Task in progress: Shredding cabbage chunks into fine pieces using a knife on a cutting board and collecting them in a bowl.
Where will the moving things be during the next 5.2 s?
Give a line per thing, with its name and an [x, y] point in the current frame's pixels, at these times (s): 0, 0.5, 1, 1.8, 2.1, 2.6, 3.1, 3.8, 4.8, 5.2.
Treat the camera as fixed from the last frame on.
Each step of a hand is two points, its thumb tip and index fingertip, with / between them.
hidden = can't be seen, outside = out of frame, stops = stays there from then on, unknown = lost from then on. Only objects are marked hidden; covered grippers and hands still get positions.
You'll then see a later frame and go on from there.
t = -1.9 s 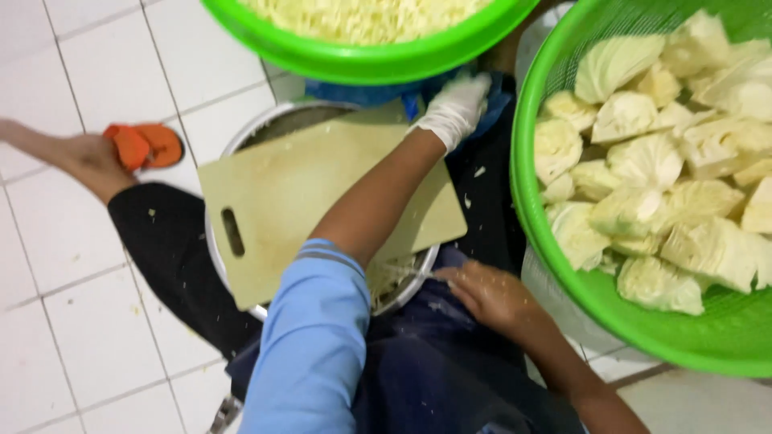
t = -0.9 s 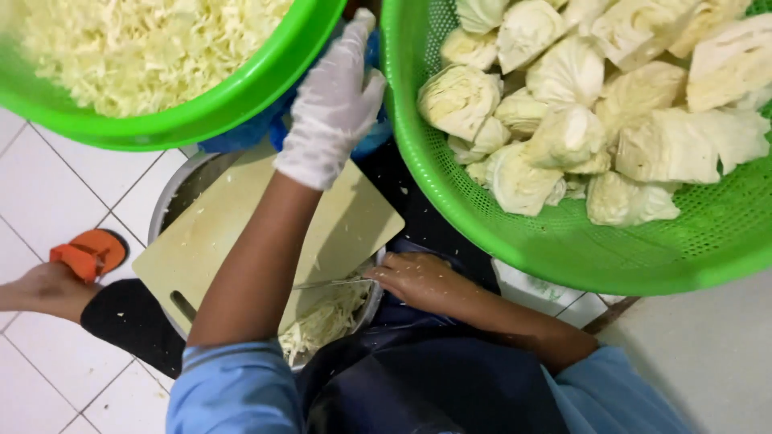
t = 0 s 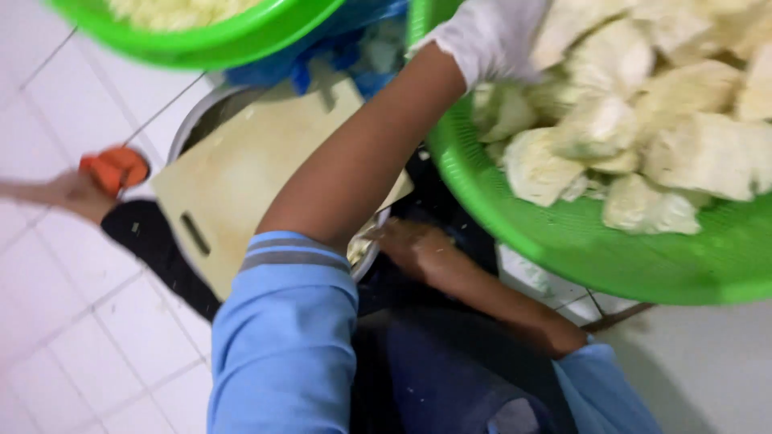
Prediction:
kitchen knife: [365, 234] [347, 236] [344, 250] [339, 251] [358, 278] [316, 246] [298, 255] [312, 236] [339, 147] [344, 149]
pale green cutting board: [277, 181] [277, 181] [277, 181] [298, 166] [279, 170] [277, 160] [277, 155] [288, 175] [271, 201] [266, 208]
cabbage wedge: [531, 42] [163, 209] [226, 209] [205, 255] stops
left hand: [468, 87]/[491, 71] [144, 222]/[118, 175] [280, 224]/[191, 166] [208, 228]/[190, 240] [180, 241]/[171, 224] [165, 216]/[135, 191] [167, 206]/[142, 190] [196, 239]/[177, 227] [196, 247]/[168, 232] [172, 244]/[174, 235]
right hand: [376, 249]/[369, 237] [402, 247]/[387, 231] [392, 265]/[376, 248] [387, 266]/[368, 249] [397, 284]/[378, 269] [355, 254]/[327, 244] [342, 265]/[316, 251] [352, 255]/[341, 238] [366, 180]/[375, 139] [369, 187]/[380, 145]

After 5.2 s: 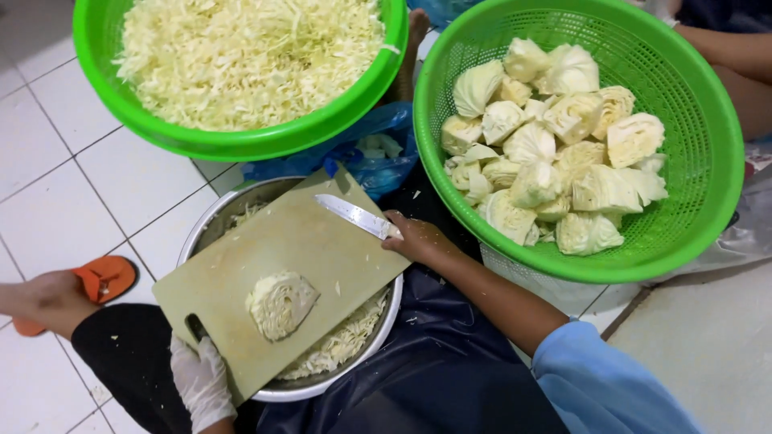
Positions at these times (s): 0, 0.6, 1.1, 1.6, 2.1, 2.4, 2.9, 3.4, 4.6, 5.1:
kitchen knife: [359, 218] [362, 228] [361, 222] [371, 221] [335, 261] [334, 258] [308, 240] [300, 226] [294, 246] [317, 295]
cabbage wedge: [282, 305] [282, 305] [282, 305] [282, 305] [289, 308] [280, 299] [289, 289] [271, 290] [282, 298] [288, 301]
left hand: [194, 324]/[186, 321] [202, 334]/[188, 332] [196, 345]/[198, 343] [187, 334]/[146, 329] [293, 311]/[260, 282] [272, 281]/[245, 281] [269, 279]/[284, 263] [282, 293]/[259, 306] [319, 311]/[258, 293] [317, 313]/[285, 307]
right hand: [384, 245]/[386, 214] [390, 258]/[386, 220] [391, 255]/[384, 212] [397, 252]/[395, 208] [370, 279]/[357, 244] [366, 277]/[355, 251] [333, 284]/[331, 249] [330, 260]/[322, 237] [333, 275]/[325, 249] [371, 303]/[361, 289]

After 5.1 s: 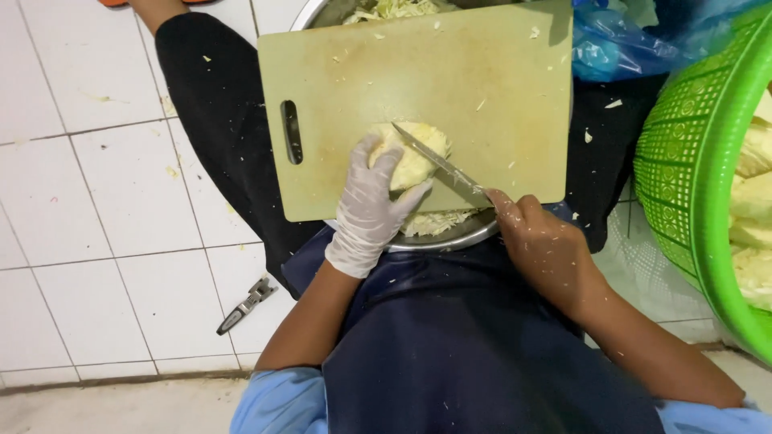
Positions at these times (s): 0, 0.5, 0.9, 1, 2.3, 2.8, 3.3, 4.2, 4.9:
kitchen knife: [446, 169] [437, 158] [426, 127] [426, 146] [424, 138] [407, 138] [428, 150] [414, 131] [412, 156]
cabbage wedge: [410, 153] [410, 155] [405, 155] [406, 155] [402, 156] [399, 158] [403, 156] [398, 159] [395, 162]
right hand: [502, 218]/[502, 198] [490, 210]/[482, 190] [471, 184]/[470, 156] [482, 205]/[481, 180] [471, 198]/[464, 172] [469, 188]/[451, 164] [468, 202]/[477, 179] [450, 181]/[456, 159] [462, 208]/[458, 186]

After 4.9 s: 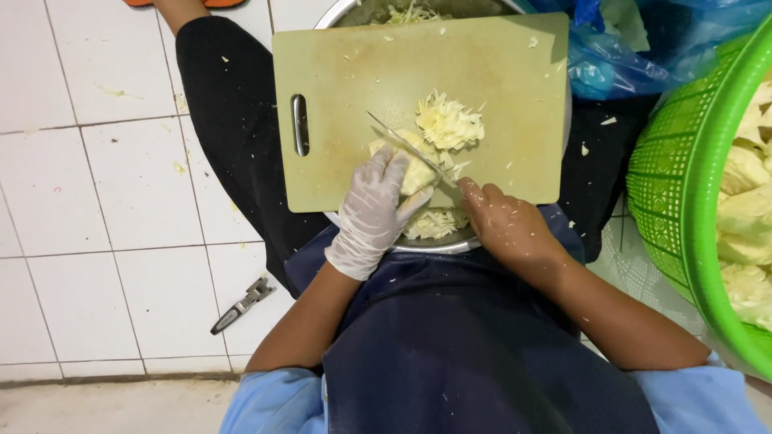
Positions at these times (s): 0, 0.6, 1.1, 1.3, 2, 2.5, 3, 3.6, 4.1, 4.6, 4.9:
kitchen knife: [422, 157] [424, 131] [428, 159] [424, 145] [423, 167] [407, 138] [424, 159] [423, 138] [410, 159] [412, 157] [402, 151]
left hand: [431, 195]/[403, 162] [436, 195]/[401, 162] [440, 192]/[402, 170] [444, 198]/[403, 163] [425, 190]/[402, 159] [429, 194]/[402, 163] [429, 186]/[394, 160] [425, 199]/[394, 162] [420, 197]/[399, 177] stops
right hand: [468, 208]/[464, 186] [458, 182]/[467, 163] [465, 219]/[465, 192] [463, 208]/[462, 180] [466, 222]/[469, 203] [452, 186]/[448, 166] [451, 215]/[453, 190] [458, 194]/[463, 170] [456, 212]/[455, 193] [456, 212]/[463, 189] [447, 204]/[445, 176]

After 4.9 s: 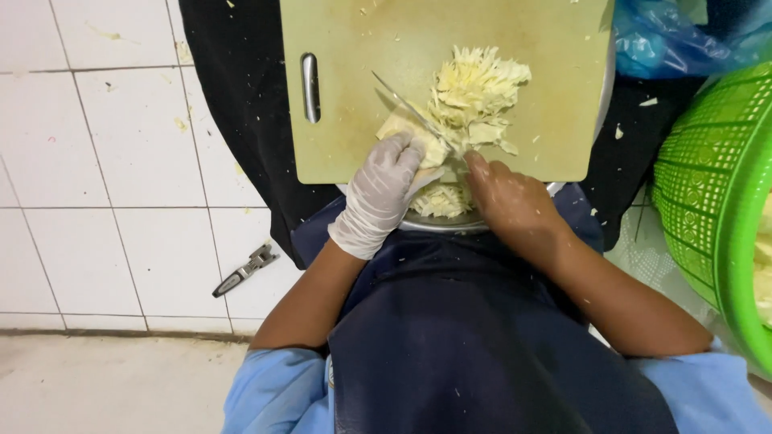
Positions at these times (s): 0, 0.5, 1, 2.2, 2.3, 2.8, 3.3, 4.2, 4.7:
kitchen knife: [426, 123] [447, 143] [422, 109] [418, 108] [423, 110] [455, 143] [455, 123] [462, 151] [457, 159]
cabbage wedge: [414, 140] [417, 139] [417, 137] [413, 139] [416, 139] [396, 122] [381, 113] stops
left hand: [439, 174]/[422, 147] [436, 175]/[419, 153] [432, 170]/[417, 148] [435, 177]/[417, 147] [435, 183]/[417, 145] [426, 147]/[397, 130] [409, 132]/[378, 111] [433, 159]/[429, 155] [430, 154]/[420, 162]
right hand: [469, 184]/[470, 154] [481, 206]/[486, 181] [463, 169]/[461, 150] [456, 162]/[465, 146] [457, 160]/[467, 142] [489, 205]/[493, 178] [489, 180]/[494, 155] [491, 205]/[496, 187] [493, 215]/[497, 194]

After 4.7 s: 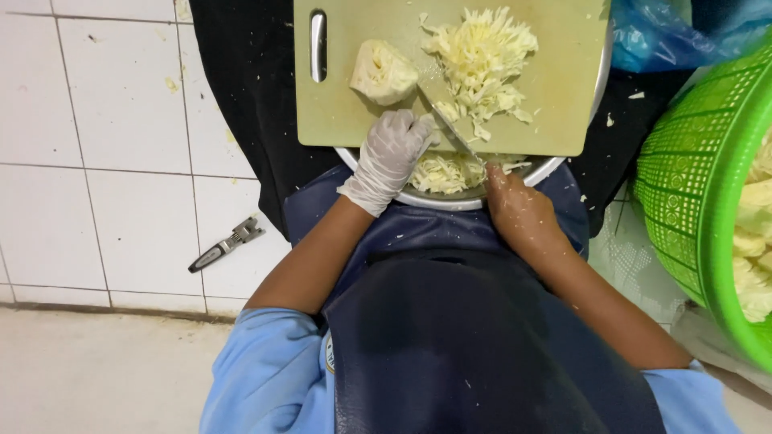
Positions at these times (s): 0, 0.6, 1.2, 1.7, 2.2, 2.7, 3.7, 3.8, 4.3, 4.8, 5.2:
kitchen knife: [456, 133] [469, 148] [475, 148] [476, 141] [529, 7] [470, 116] [492, 148] [503, 156] [489, 79] [460, 98] [471, 104]
pale green cutting board: [446, 54] [446, 54] [446, 54] [446, 54] [446, 54] [446, 54] [466, 39] [464, 38] [460, 45] [454, 60] [454, 60]
cabbage wedge: [384, 72] [384, 72] [384, 72] [384, 72] [387, 54] [377, 33] [403, 23] [404, 22] [432, 77] [432, 94] [435, 93]
small pile of cabbage shreds: [481, 63] [481, 63] [481, 63] [481, 63] [481, 63] [450, 137] [445, 174] stops
left hand: [430, 125]/[420, 132] [435, 153]/[425, 145] [431, 161]/[433, 138] [437, 166]/[435, 140] [408, 75]/[379, 23] [398, 53]/[353, 2] [422, 43]/outside [426, 47]/outside [445, 110]/[428, 54] [448, 137]/[422, 72] [438, 133]/[428, 90]
right hand: [488, 190]/[492, 169] [497, 199]/[505, 184] [501, 201]/[510, 190] [505, 196]/[514, 185] [571, 63]/[568, 35] [509, 114]/[525, 133] [556, 179]/[531, 153] [556, 189]/[539, 164] [510, 136]/[516, 109] [493, 150]/[494, 124] [502, 166]/[508, 151]

